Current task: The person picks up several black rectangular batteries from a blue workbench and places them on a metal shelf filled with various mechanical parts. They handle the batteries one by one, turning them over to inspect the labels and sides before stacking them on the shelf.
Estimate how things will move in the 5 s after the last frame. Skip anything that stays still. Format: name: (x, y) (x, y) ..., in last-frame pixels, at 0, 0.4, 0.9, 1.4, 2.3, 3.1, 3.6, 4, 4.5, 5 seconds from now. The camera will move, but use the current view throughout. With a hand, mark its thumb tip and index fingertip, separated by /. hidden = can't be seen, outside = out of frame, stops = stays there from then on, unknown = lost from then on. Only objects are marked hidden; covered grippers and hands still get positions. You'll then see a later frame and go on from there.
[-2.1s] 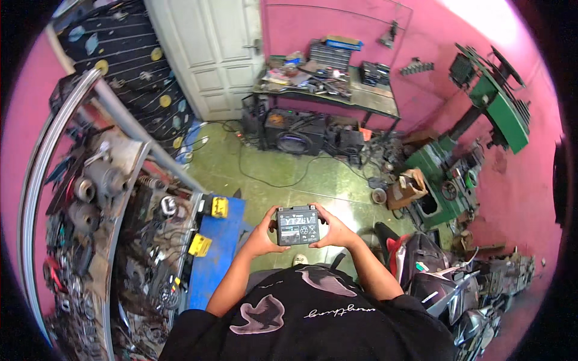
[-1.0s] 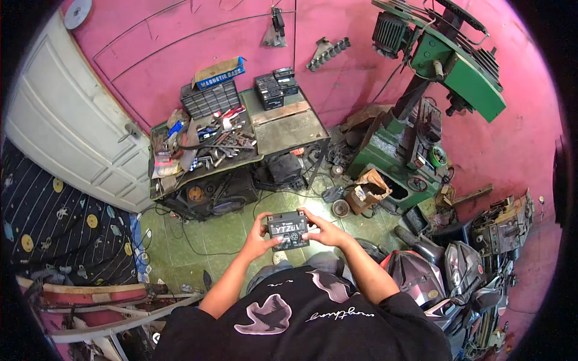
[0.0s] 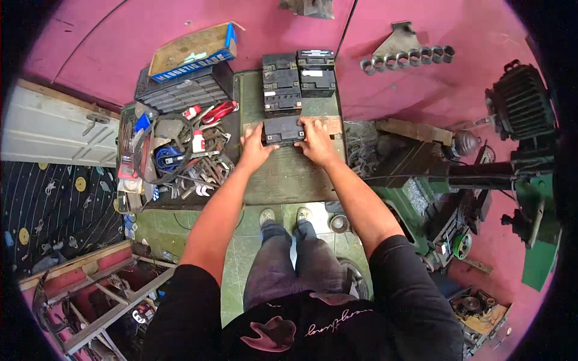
left hand: (276, 149)/(262, 122) (274, 142)/(266, 116) (276, 141)/(267, 116) (278, 140)/(270, 128) (276, 139)/(268, 129) (263, 244)/(256, 231) (241, 283)/(237, 281) (243, 320)/(242, 319) (259, 328)/(263, 327) (227, 331)/(228, 331)
right hand: (300, 144)/(300, 121) (298, 140)/(301, 120) (301, 137)/(302, 117) (301, 137)/(304, 114) (299, 137)/(300, 114) (312, 232)/(311, 227) (326, 229)/(326, 222) (280, 239)/(279, 230) (224, 265)/(221, 258) (190, 280)/(186, 276)

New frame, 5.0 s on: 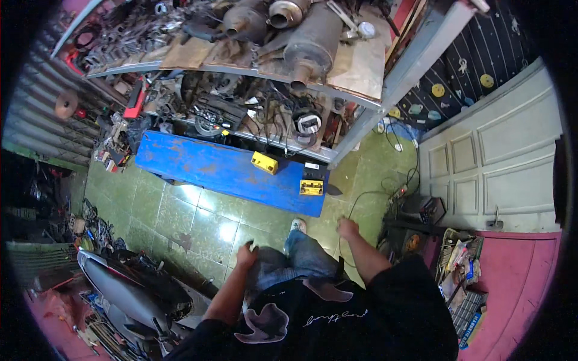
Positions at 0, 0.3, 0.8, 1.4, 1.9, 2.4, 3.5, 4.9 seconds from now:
black GS battery with white and orange label: (313, 171) (313, 171) (315, 172) (305, 175) (222, 215) (160, 78) (188, 48) (187, 45)
dirty grey-brown rag: (271, 60) (271, 60) (271, 60) (271, 60) (271, 60) (271, 60) (244, 50) (179, 66)
left hand: (258, 247)/(251, 240) (293, 204)/(287, 181) (303, 186)/(310, 165) (293, 193)/(295, 174) (221, 231)/(219, 213) (163, 103)/(167, 69) (191, 48)/(198, 38) (192, 47)/(198, 37)
right hand: (337, 231)/(339, 222) (325, 196)/(331, 176) (322, 188)/(323, 172) (310, 199)/(315, 174) (237, 219)/(242, 196) (189, 97)/(189, 64) (245, 62)/(251, 55) (196, 74)/(191, 69)

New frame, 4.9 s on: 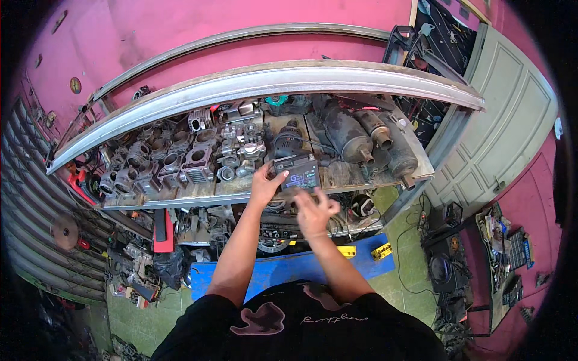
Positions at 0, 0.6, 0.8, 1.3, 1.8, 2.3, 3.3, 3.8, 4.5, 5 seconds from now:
black GS battery with white and orange label: (297, 173) (299, 178) (299, 178) (298, 180) (292, 182) (286, 180) (283, 178) (283, 176) (284, 178) (277, 192)
dirty grey-brown rag: (300, 196) (327, 181) (343, 172) (351, 175) (351, 175) (339, 175) (296, 182) (304, 187) (342, 173) (344, 173)
left hand: (286, 172)/(281, 160) (289, 176)/(283, 161) (288, 177)/(282, 161) (285, 183)/(277, 162) (278, 199)/(272, 161) (286, 204)/(272, 161) (285, 197)/(268, 158) (285, 198)/(266, 157) (284, 201)/(267, 159) (283, 211)/(261, 173)
right hand: (305, 199)/(299, 196) (323, 193)/(323, 185) (342, 182)/(342, 174) (309, 197)/(319, 167) (292, 206)/(311, 181) (319, 182)/(329, 169) (304, 191)/(295, 184) (312, 198)/(305, 191) (333, 183)/(338, 167) (294, 202)/(280, 166)

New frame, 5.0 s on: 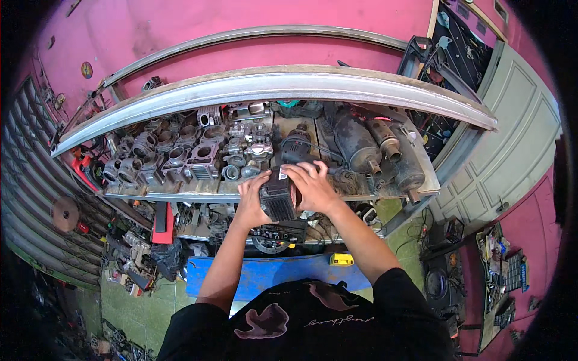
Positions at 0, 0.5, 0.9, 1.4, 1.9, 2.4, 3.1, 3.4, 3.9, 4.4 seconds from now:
black GS battery with white and orange label: (279, 196) (283, 189) (282, 183) (282, 185) (283, 184) (282, 184) (285, 187) (289, 182) stops
dirty grey-brown rag: (349, 182) (349, 182) (346, 183) (312, 175) (288, 190) (328, 188) (350, 182) (350, 182) (348, 179) (300, 172)
left hand: (283, 216)/(265, 176) (280, 209)/(269, 170) (276, 208)/(263, 169) (276, 208)/(261, 169) (279, 207)/(263, 168) (278, 206)/(262, 168) (277, 212)/(266, 173) (279, 206)/(267, 164) (292, 206)/(285, 161) (291, 206)/(284, 161)
right hand: (296, 207)/(284, 171) (298, 204)/(292, 167) (330, 191)/(341, 174) (312, 184)/(312, 173) (294, 198)/(286, 190) (321, 197)/(318, 186) (294, 202)/(298, 173) (289, 198)/(310, 176) (339, 182)/(346, 175) (310, 187)/(303, 179)

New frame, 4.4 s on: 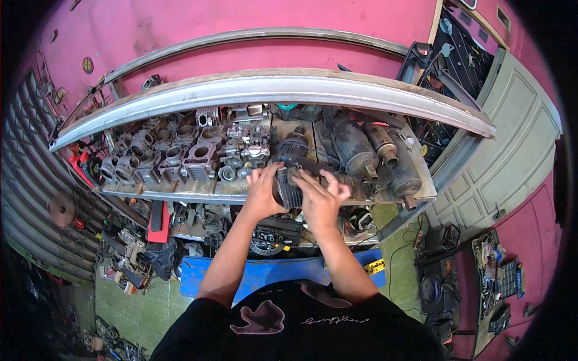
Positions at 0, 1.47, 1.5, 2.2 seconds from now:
black GS battery with white and orange label: (289, 187) (288, 175) (288, 176) (285, 172)
dirty grey-brown rag: (297, 175) (298, 200) (298, 196) (298, 174)
left hand: (287, 209)/(281, 164) (289, 177)/(277, 161) (289, 178)/(277, 161) (289, 171)/(277, 160)
right hand: (307, 191)/(299, 182) (301, 208)/(294, 202) (302, 202)/(296, 196) (299, 185)/(293, 178)

